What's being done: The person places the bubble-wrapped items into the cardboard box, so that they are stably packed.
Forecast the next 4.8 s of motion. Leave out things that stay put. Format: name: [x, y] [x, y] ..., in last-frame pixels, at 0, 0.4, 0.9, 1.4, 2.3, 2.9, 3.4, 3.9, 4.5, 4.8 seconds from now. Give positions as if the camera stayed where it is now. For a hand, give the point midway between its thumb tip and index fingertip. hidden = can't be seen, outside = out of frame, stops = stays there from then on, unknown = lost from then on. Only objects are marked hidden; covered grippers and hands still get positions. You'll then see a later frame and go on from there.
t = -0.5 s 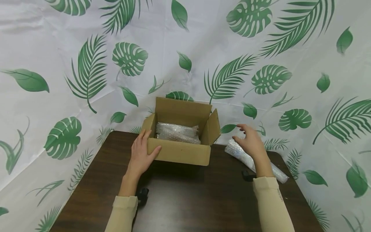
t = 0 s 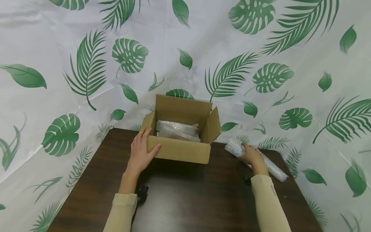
bubble-wrapped whitish item: [245, 154] [245, 155] [246, 151] [246, 140] [243, 116] [218, 107] [193, 106] [178, 123] [174, 132] [175, 135]
right hand: [242, 151] [244, 151] [244, 146] [245, 137] [245, 114] [219, 105] [194, 105] [178, 120] [176, 131] [175, 135]

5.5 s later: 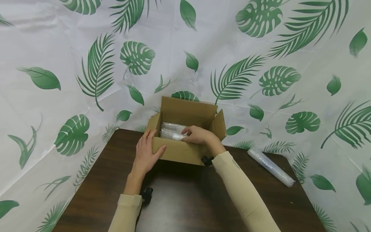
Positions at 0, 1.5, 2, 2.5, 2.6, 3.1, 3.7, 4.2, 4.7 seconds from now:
bubble-wrapped long blue-purple item: [271, 167] [271, 167] [271, 167] [278, 165] [277, 164] [276, 165] [273, 164] [270, 162] [272, 151]
right hand: [183, 137] [242, 136] [258, 153] [267, 163] [268, 163] [271, 164] [269, 164] [265, 160] [262, 149]

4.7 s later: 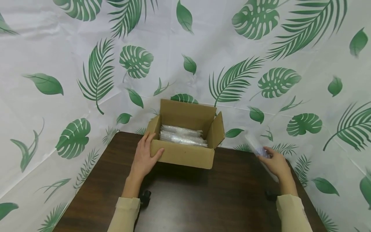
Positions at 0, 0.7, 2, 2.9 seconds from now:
bubble-wrapped long blue-purple item: [264, 155] [274, 136] [205, 111] [187, 134]
right hand: [263, 151] [255, 129] [195, 108] [182, 129]

